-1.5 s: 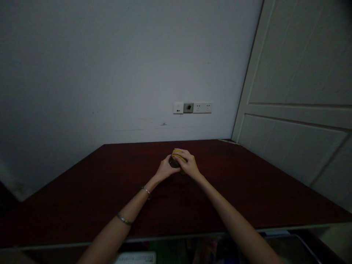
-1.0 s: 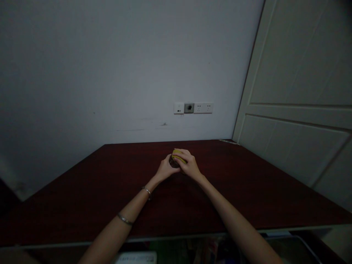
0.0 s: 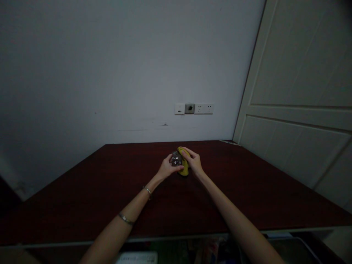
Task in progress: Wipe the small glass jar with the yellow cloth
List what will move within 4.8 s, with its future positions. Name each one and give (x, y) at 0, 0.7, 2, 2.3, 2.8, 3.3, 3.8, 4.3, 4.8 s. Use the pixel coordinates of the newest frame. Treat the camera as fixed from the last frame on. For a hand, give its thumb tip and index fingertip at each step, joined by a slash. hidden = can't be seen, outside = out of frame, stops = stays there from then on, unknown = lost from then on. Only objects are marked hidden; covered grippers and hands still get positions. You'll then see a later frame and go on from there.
yellow cloth: (184, 161) (184, 160) (182, 160) (183, 160) (182, 162) (183, 162) (181, 158) (179, 159) (177, 158)
right hand: (182, 152)/(181, 148) (183, 152)/(181, 147) (176, 160)/(181, 149) (176, 159)/(180, 150) (182, 151)/(180, 149) (182, 151)/(180, 149) (178, 158)/(175, 151) (177, 162)/(173, 154) (177, 162)/(171, 156)

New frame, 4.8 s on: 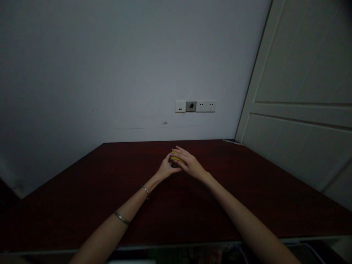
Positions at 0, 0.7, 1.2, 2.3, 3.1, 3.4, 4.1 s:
yellow cloth: (177, 158) (175, 157) (179, 156) (185, 160) (182, 158) stops
left hand: (183, 169)/(178, 153) (181, 166)/(176, 152) (181, 167)/(177, 153) (184, 168)/(178, 153) (182, 164)/(177, 152) (182, 167)/(176, 151) (178, 160)/(177, 157)
right hand: (177, 162)/(171, 155) (175, 163)/(169, 156) (175, 156)/(172, 151) (182, 150)/(178, 147) (179, 156)/(175, 151) (180, 153)/(177, 148) (177, 169)/(174, 150)

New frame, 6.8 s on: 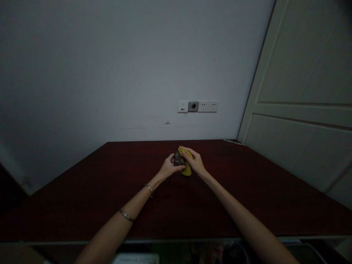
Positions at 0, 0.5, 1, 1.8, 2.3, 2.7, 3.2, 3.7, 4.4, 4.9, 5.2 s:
left hand: (185, 168)/(180, 157) (185, 169)/(181, 156) (184, 168)/(180, 154) (185, 169)/(181, 156) (183, 163)/(180, 156) (184, 166)/(180, 155) (183, 167)/(178, 154) (183, 167)/(179, 154) (181, 157)/(182, 160) (181, 166)/(173, 148) (183, 171)/(177, 151)
right hand: (183, 153)/(180, 149) (183, 154)/(180, 150) (179, 160)/(176, 155) (184, 152)/(181, 147) (183, 154)/(180, 149) (182, 155)/(180, 150) (180, 159)/(178, 153) (179, 160)/(177, 156) (177, 169)/(183, 144) (182, 157)/(185, 145) (179, 158)/(181, 148)

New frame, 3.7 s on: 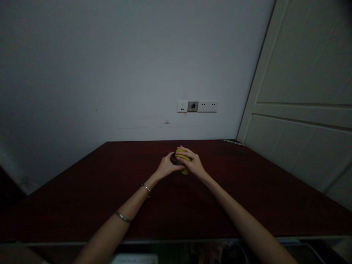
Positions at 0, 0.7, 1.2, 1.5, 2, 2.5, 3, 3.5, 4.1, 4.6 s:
left hand: (183, 167)/(178, 154) (181, 157)/(181, 160) (181, 166)/(173, 148) (183, 171)/(177, 151) (185, 170)/(179, 155) stops
right hand: (178, 160)/(176, 155) (177, 169)/(183, 144) (181, 156)/(184, 145) (178, 158)/(181, 148) (180, 158)/(181, 145) (182, 155)/(178, 151) (180, 160)/(176, 155) stops

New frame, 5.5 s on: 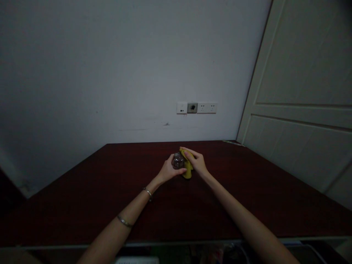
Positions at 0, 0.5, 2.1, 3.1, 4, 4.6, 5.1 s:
left hand: (186, 170)/(181, 157) (185, 168)/(179, 156) (183, 169)/(179, 159) (186, 168)/(184, 162) (186, 167)/(183, 160) (184, 163)/(183, 166) (183, 170)/(175, 151)
right hand: (185, 153)/(181, 149) (183, 155)/(180, 150) (178, 162)/(175, 157) (182, 162)/(178, 156) (183, 158)/(180, 154) (182, 170)/(181, 147) (182, 160)/(182, 149)

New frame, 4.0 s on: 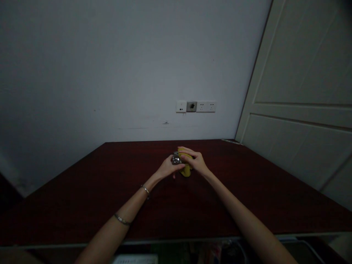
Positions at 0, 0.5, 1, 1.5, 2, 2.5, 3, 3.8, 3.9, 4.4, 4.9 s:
left hand: (185, 165)/(182, 158) (183, 161)/(182, 164) (182, 168)/(174, 150) (182, 170)/(177, 154) stops
right hand: (182, 157)/(179, 152) (181, 168)/(180, 146) (181, 158)/(181, 147) (180, 157)/(180, 149) (185, 151)/(181, 147) (183, 154)/(181, 148) (183, 154)/(181, 148) (177, 154)/(174, 150) (176, 158)/(172, 154) (177, 158)/(173, 153) (179, 157)/(175, 153)

